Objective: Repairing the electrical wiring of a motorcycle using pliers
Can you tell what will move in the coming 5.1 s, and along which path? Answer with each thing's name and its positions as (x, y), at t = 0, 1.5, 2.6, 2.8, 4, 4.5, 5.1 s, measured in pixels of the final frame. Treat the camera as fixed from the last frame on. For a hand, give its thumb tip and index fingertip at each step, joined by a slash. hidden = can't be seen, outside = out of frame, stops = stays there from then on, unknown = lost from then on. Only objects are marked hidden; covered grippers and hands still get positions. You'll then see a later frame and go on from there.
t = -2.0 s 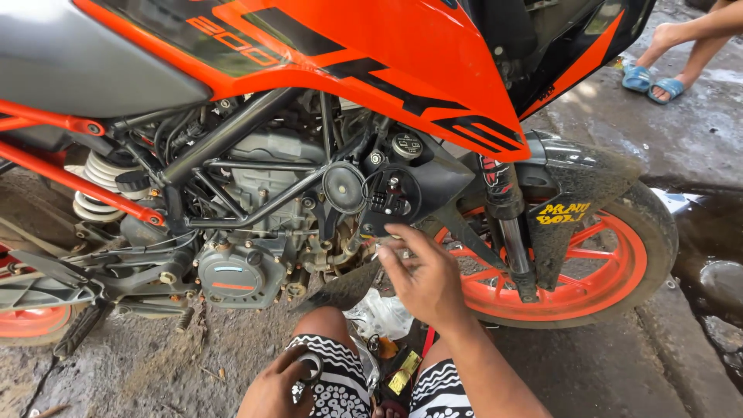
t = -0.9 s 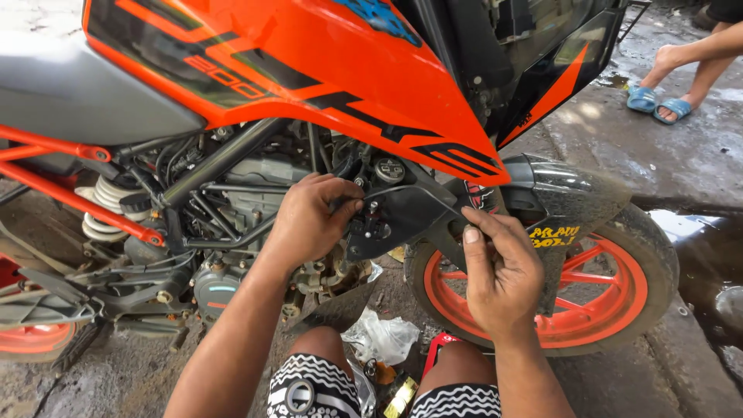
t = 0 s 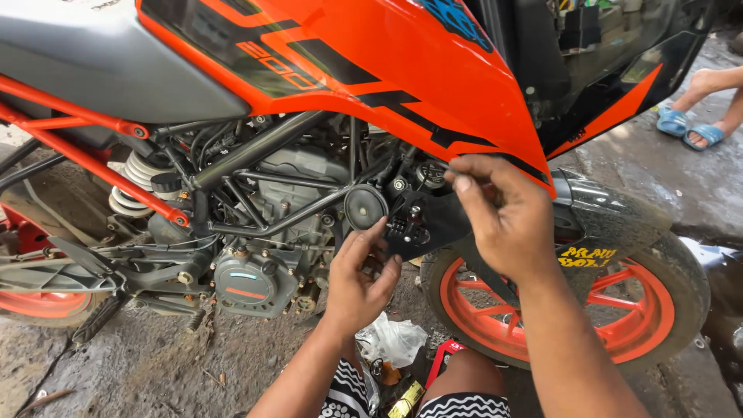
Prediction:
left hand: (394, 258)/(384, 219) (410, 164)/(397, 160) (406, 166)/(399, 159) (406, 163)/(398, 157) (410, 165)/(406, 153) stops
right hand: (461, 178)/(453, 164) (462, 194)/(463, 180) (427, 181)/(430, 168) (440, 170)/(441, 168) (436, 171)/(434, 162) (450, 177)/(453, 161) (442, 181)/(442, 173)

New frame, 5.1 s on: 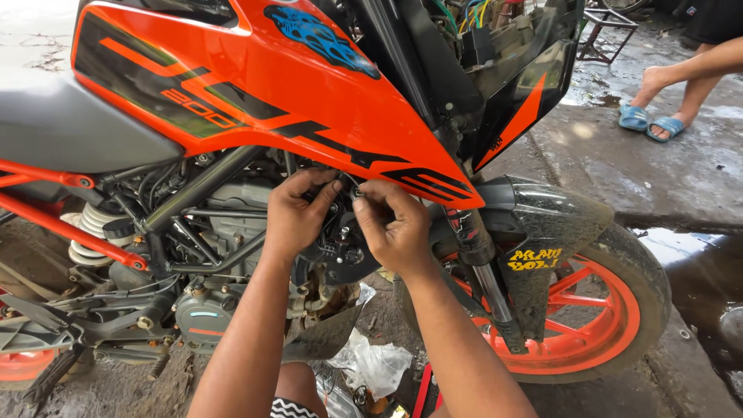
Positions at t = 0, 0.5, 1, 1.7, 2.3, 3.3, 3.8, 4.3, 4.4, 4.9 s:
left hand: (340, 181)/(336, 174) (322, 178)/(324, 169) (304, 251)/(307, 234) (319, 276)/(308, 244) (332, 180)/(327, 171) (334, 185)/(336, 177) (333, 185)/(332, 188) stops
right hand: (360, 199)/(358, 191) (382, 191)/(381, 183) (384, 190)/(381, 183) (376, 194)/(375, 185) (373, 188)/(377, 180) (397, 410)/(398, 401) unknown

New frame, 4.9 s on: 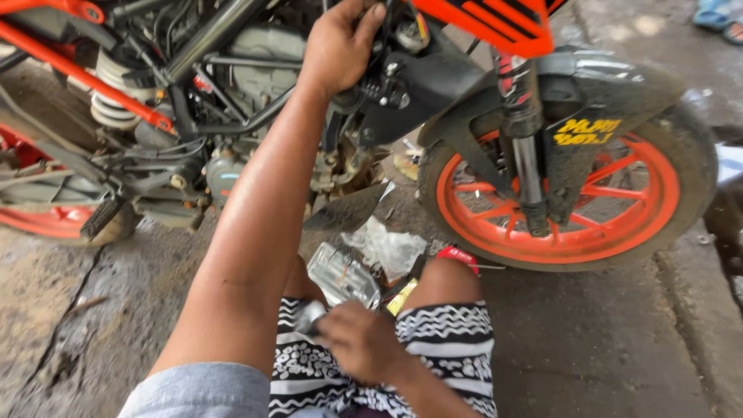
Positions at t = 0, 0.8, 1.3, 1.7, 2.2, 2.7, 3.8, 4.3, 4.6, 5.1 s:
black cable with red and yellow wire ends: (411, 12) outside (386, 2) (384, 2) (387, 13) (392, 6) outside (389, 25) (383, 32) (398, 18)
left hand: (381, 13)/(380, 20) outside/(378, 14) outside/(382, 13) outside/(377, 12) (379, 3)/(382, 6) outside outside (377, 4)/outside (370, 8)/(374, 7) (384, 3)/outside
right hand: (332, 332)/(319, 323) (409, 281)/(413, 279) (423, 294)/(424, 285) unknown

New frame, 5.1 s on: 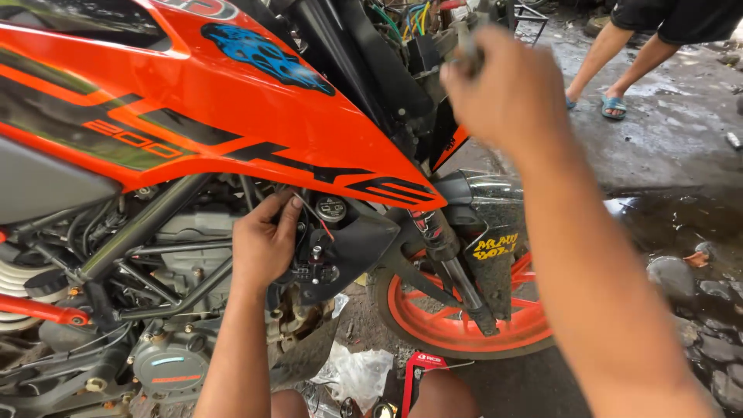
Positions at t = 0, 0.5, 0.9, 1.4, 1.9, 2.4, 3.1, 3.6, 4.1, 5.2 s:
black cable with red and yellow wire ends: (312, 210) (314, 209) (310, 207) (308, 203) (293, 216) (293, 218) (290, 206) (305, 198) (312, 189) (329, 195)
left hand: (297, 204)/(296, 194) (294, 205)/(294, 193) (294, 204)/(293, 191) (297, 202)/(297, 198) (297, 204)/(295, 218) (296, 203)/(292, 225) (290, 197)/(291, 196) (300, 194)/(276, 181) (302, 205)/(278, 193) (285, 233)/(282, 222)
right hand: (444, 82)/(462, 78) (412, 59)/(456, 50) (404, 43)/(439, 20) (543, 263)/(558, 248) (572, 259)/(607, 242) (576, 255)/(592, 234) unknown

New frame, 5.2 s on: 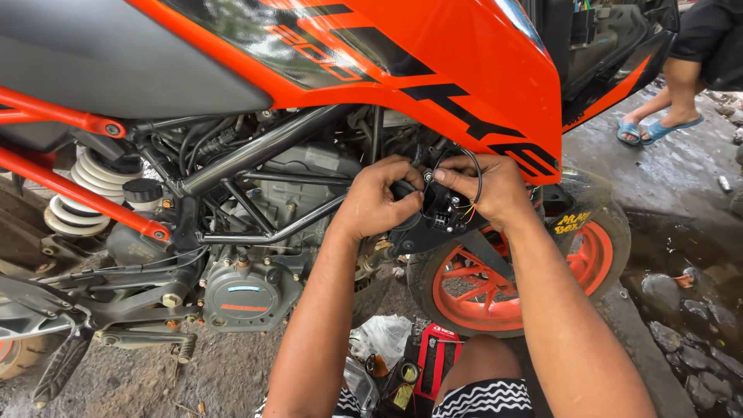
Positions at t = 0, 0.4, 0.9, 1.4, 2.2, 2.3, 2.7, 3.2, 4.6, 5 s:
black cable with red and yellow wire ends: (470, 159) (460, 156) (461, 160) (447, 162) (452, 166) (455, 162) (450, 163) (450, 169) (477, 159) (468, 161)
left hand: (423, 189)/(424, 178) (420, 186)/(420, 182) (422, 185)/(422, 182) (429, 184)/(427, 167) (437, 181)/(437, 169) (439, 181)/(441, 171) (433, 181)/(441, 173) stops
right hand: (432, 170)/(440, 160) (426, 168)/(436, 161) (425, 172)/(436, 161) (433, 171)/(440, 162) (442, 345)/(434, 335) (407, 374)/(405, 368) (394, 369)/(393, 370) (484, 216)/(488, 194) (503, 197)/(495, 176) (489, 204)/(485, 179)

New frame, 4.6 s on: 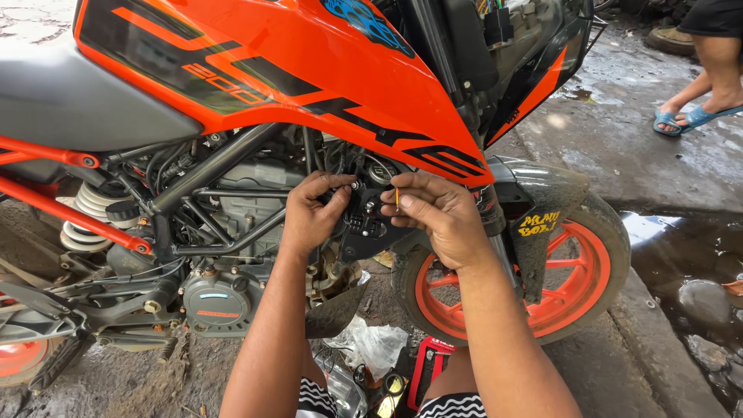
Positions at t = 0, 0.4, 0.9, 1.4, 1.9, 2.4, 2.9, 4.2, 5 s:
black cable with red and yellow wire ends: (383, 166) (375, 168) (379, 172) (373, 182) (401, 191) (400, 195) (404, 200) stops
left hand: (347, 186)/(353, 177) (347, 188)/(353, 178) (347, 188)/(354, 178) (353, 198)/(354, 191) (393, 197)/(407, 174) (402, 198)/(404, 185) (402, 199)/(406, 188) (399, 202)/(403, 195) (398, 204)/(400, 197)
right hand: (401, 201)/(394, 180) (389, 208)/(385, 184) (388, 208)/(390, 187) (376, 215)/(377, 200) (410, 198)/(413, 182) (436, 193)/(437, 185) (420, 201)/(414, 201) (418, 214)/(412, 216) (405, 219)/(404, 224)

